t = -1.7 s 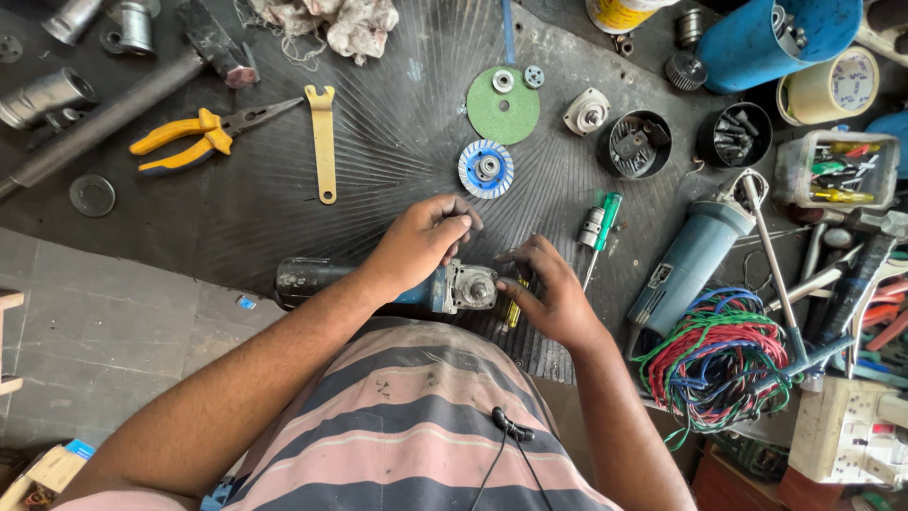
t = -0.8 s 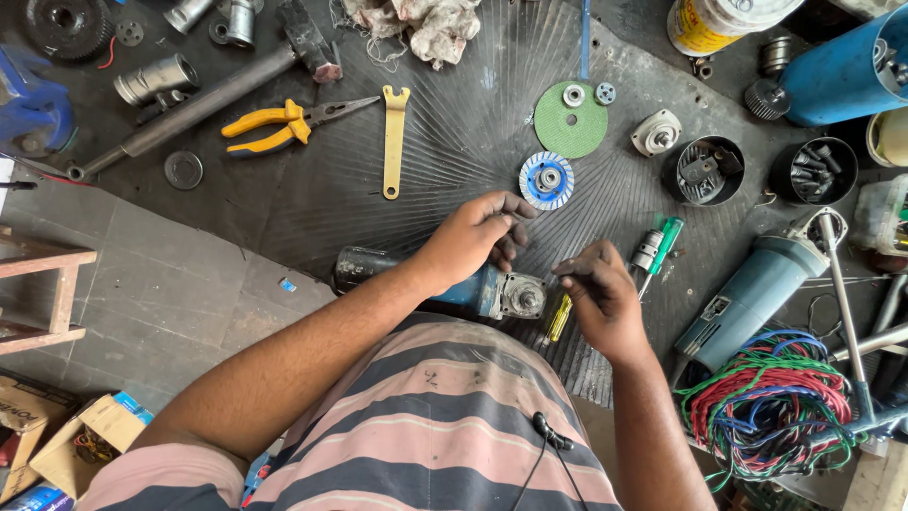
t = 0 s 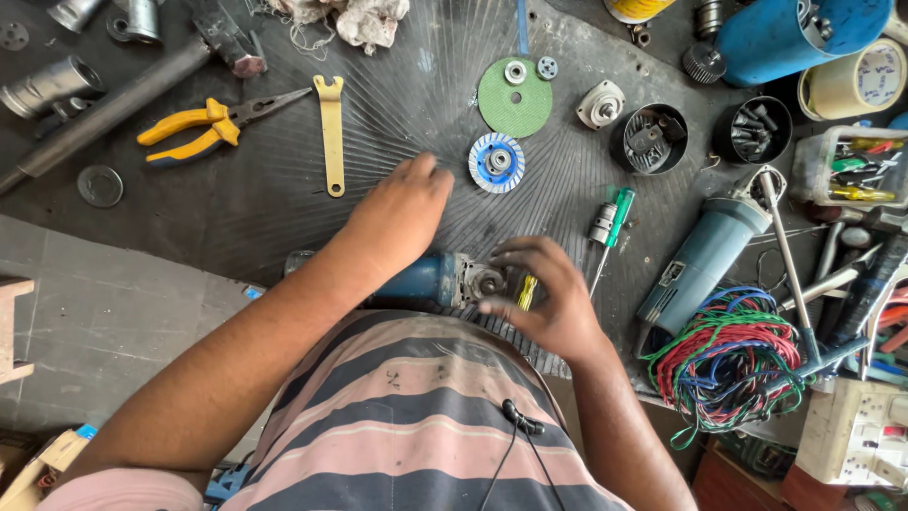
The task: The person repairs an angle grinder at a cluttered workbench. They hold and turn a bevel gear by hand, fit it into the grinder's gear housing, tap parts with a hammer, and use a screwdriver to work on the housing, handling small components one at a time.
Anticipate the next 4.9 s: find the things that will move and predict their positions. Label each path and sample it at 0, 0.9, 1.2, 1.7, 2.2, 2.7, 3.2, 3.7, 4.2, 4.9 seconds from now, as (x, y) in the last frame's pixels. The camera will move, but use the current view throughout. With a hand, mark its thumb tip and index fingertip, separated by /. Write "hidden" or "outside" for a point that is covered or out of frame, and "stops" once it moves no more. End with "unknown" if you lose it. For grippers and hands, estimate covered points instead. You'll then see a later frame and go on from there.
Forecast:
bevel gear with metal cover plate: (485, 282) (524, 277) (501, 297) (480, 321) (482, 320) (486, 322) (483, 320) (478, 325) stops
left hand: (439, 202)/(436, 193) (518, 354)/(508, 238) (519, 344)/(503, 261) (487, 364)/(498, 288) (490, 364)/(503, 287) (494, 361)/(511, 286) (490, 361)/(507, 285) (486, 366)/(501, 290) stops
right hand: (481, 301)/(496, 260) (547, 304)/(548, 265) (532, 325)/(523, 285) (505, 330)/(503, 316) (503, 325)/(500, 311) (507, 321)/(499, 311) (504, 317)/(495, 310) (504, 326)/(499, 322) stops

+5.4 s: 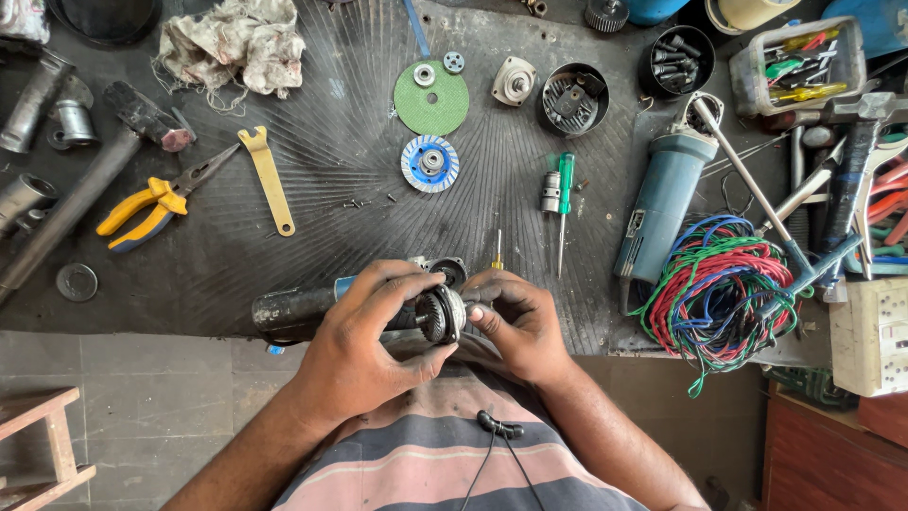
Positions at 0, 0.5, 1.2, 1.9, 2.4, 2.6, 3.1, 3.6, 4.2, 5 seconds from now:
blue and black angle grinder: (338, 298) (338, 298) (343, 299) (342, 298) (339, 297) (338, 298) (337, 298) (329, 303) (347, 302) (354, 308)
bevel gear with metal cover plate: (440, 314) (448, 269) (445, 282) (446, 282) (446, 281) (447, 280) (448, 280) (443, 277) (451, 268) (442, 272)
left hand: (448, 352)/(437, 275) (458, 303)/(448, 231) (453, 314)/(447, 255) (451, 314)/(446, 249) (440, 312)/(435, 260) (442, 310)/(435, 259) (442, 312)/(433, 258) (433, 313)/(422, 261) (24, 150)/outside unknown
right hand: (468, 310)/(465, 307) (473, 276)/(483, 257) (458, 304)/(461, 282) (465, 311)/(462, 259) (466, 309)/(459, 256) (465, 307)/(457, 255) (461, 302)/(459, 259) (452, 303)/(448, 264) (448, 293)/(454, 251) (544, 326)/(557, 316)

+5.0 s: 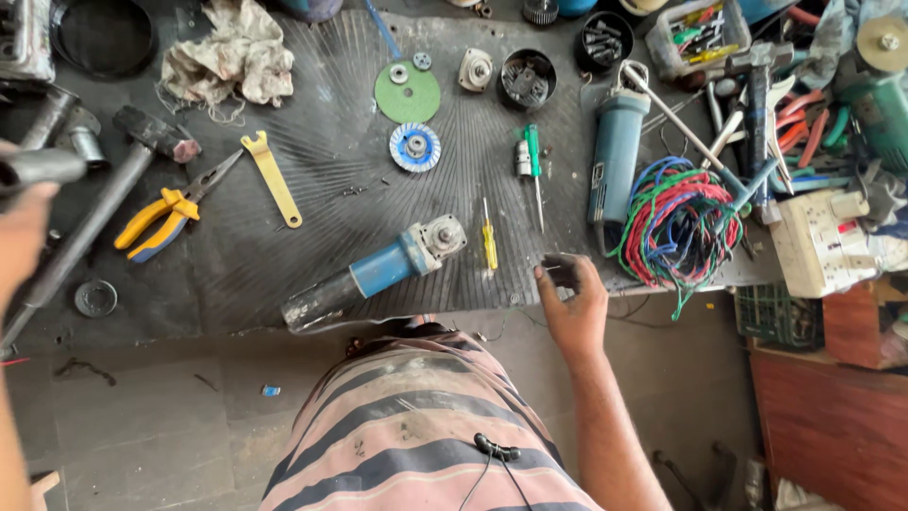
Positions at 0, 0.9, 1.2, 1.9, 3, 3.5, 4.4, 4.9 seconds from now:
blue and black angle grinder: (373, 273) (373, 273) (373, 273) (373, 273) (373, 273) (373, 273) (380, 278) (363, 289)
large steel socket: hidden (448, 230) (447, 231) (446, 239) (418, 262) (55, 206) (54, 175) (53, 158)
steel-handled sledge hammer: (113, 192) (113, 192) (115, 188) (349, 245) (103, 162) (115, 180) stops
right hand: (539, 270)/(548, 259) (446, 257)/(447, 214) (443, 259)/(445, 217) (451, 264)/(448, 219) (406, 295)/(416, 249) (329, 361)/(321, 332) (504, 269)/(509, 249) (513, 276)/(510, 255)

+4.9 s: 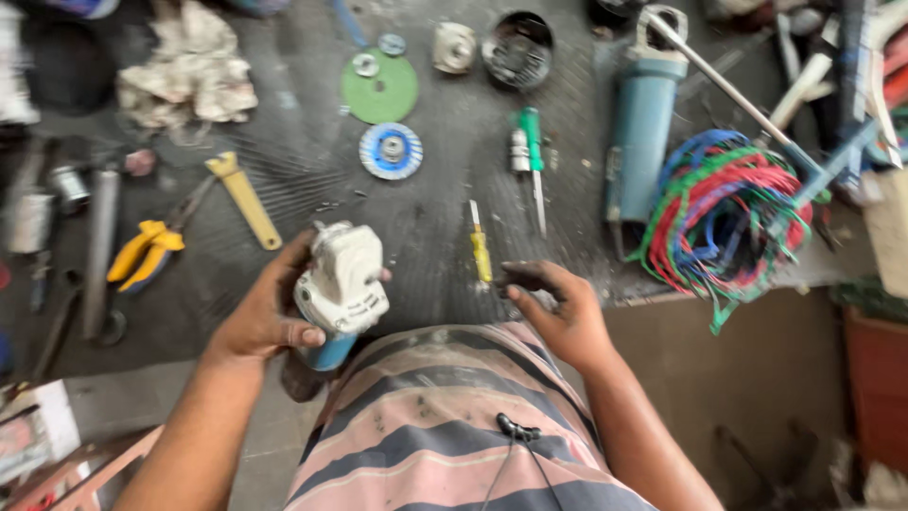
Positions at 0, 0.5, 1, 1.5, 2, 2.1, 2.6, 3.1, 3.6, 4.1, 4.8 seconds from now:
blue and black angle grinder: (333, 324) (331, 335) (329, 320) (364, 278) (335, 297) stops
left hand: (325, 339)/(351, 228) (278, 350)/(359, 234) (286, 330)/(358, 224) (408, 288)/(424, 224) (435, 269)/(413, 217) stops
right hand: (510, 292)/(507, 267) (505, 271)/(501, 249) (505, 270)/(499, 250) (490, 270)/(486, 245) (440, 255)/(436, 226) (443, 255)/(433, 230) (437, 248)/(436, 229) (440, 247)/(434, 230) (441, 251)/(434, 231) (448, 255)/(442, 215) (442, 253)/(434, 228)

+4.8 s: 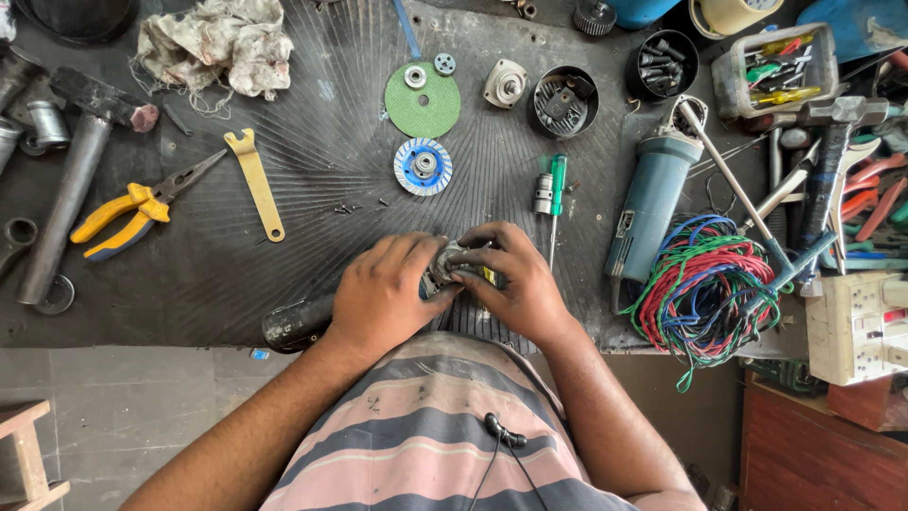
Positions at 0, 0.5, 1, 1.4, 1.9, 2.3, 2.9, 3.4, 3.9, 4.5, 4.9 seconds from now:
blue and black angle grinder: (336, 308) (334, 308) (334, 308) (334, 308) (333, 309) (334, 308) (335, 308) (332, 306) (361, 302) stops
bevel gear with metal cover plate: (450, 263) (448, 261) (446, 261) (447, 262) (447, 261) (447, 263) (450, 262) (450, 269) (450, 283) stops
left hand: (451, 292)/(439, 242) (452, 293)/(440, 245) (453, 292)/(440, 246) (452, 293)/(439, 245) (452, 293)/(438, 243) (453, 293)/(439, 244) (451, 292)/(436, 241) (445, 301)/(439, 247) (370, 264)/(357, 232) (329, 217)/(320, 207) (335, 213)/(320, 202)
right hand: (462, 282)/(460, 256) (466, 281)/(461, 260) (467, 278)/(461, 261) (467, 276)/(462, 256) (465, 277)/(459, 257) (464, 277)/(459, 258) (468, 301)/(465, 227) (467, 294)/(469, 241) (501, 292)/(507, 274) (529, 281)/(537, 267) (532, 282)/(540, 265)

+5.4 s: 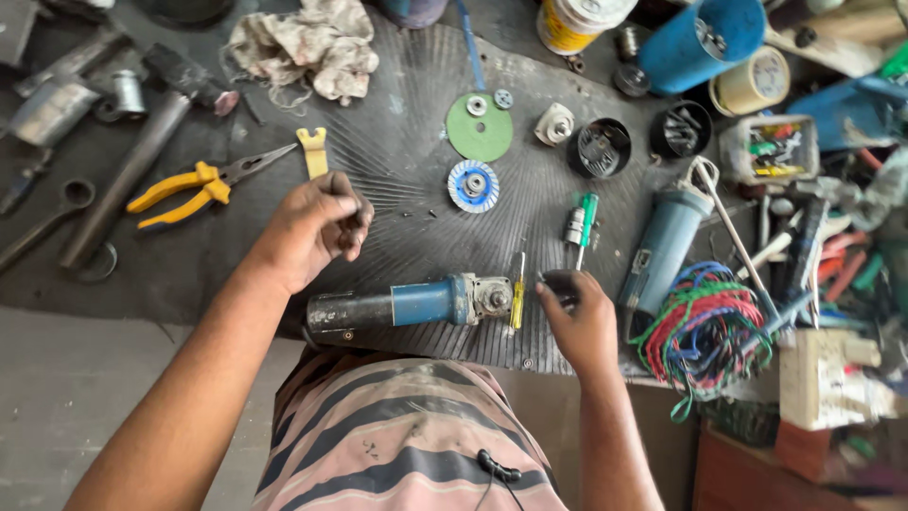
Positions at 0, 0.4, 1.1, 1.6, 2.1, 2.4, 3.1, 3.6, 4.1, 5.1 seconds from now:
green-handled screwdriver: (585, 236) (585, 236) (584, 247) (603, 324) (609, 324) (615, 330) (594, 357) (584, 347) (555, 328) (552, 334)
small dark screws: (357, 209) hidden hidden hidden (513, 337) (512, 334) (508, 309) (509, 299) hidden hidden
left hand: (349, 204)/(347, 205) (398, 311)/(413, 292) (427, 348)/(439, 344) (482, 342)/(487, 338) (499, 335)/(508, 331) (503, 335)/(515, 331) (506, 317)/(519, 305) (508, 309)/(524, 305) (482, 359)/(480, 338) (443, 242)/(458, 227)
right hand: (541, 289)/(550, 279) (522, 322)/(534, 317) (577, 218)/(599, 201) (629, 316)/(655, 278) (625, 325)/(668, 287) (629, 334)/(679, 301) (599, 359)/(658, 382) (593, 347)/(648, 366) (550, 338)/(597, 327) (562, 342)/(594, 341)

